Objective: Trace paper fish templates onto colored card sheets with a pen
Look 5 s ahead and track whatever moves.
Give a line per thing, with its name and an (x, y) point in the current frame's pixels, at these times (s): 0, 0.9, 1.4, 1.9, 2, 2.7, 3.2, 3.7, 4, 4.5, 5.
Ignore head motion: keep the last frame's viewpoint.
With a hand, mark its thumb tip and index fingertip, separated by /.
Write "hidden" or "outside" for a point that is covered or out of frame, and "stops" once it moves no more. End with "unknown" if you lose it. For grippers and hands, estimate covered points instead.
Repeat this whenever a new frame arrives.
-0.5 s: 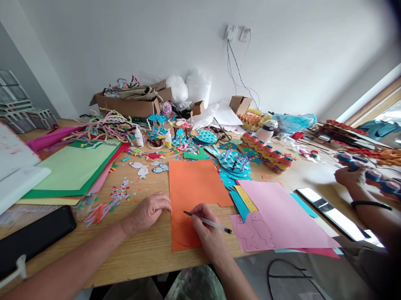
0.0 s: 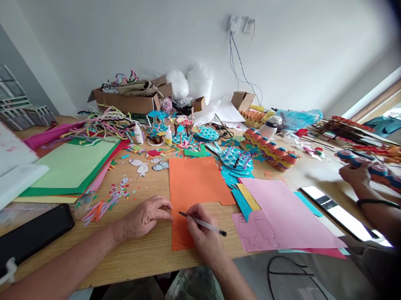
clear pen with black ends: (203, 223) (208, 245) (208, 241) (206, 228) (204, 224) (197, 227) (197, 227) (197, 226) (200, 229) (203, 227) (197, 225)
left hand: (157, 215)/(176, 223) (168, 227)/(178, 215) (168, 229)/(180, 209) (159, 216)/(176, 224) (160, 217)/(176, 226) stops
right hand: (189, 217)/(187, 220) (193, 238)/(187, 229) (193, 240)/(189, 226) (192, 218)/(189, 218) (190, 217)/(188, 219) (186, 217)/(183, 220) (186, 218)/(183, 220) (186, 219)/(183, 221) (189, 222)/(187, 224) (190, 222)/(190, 226) (186, 217)/(184, 220)

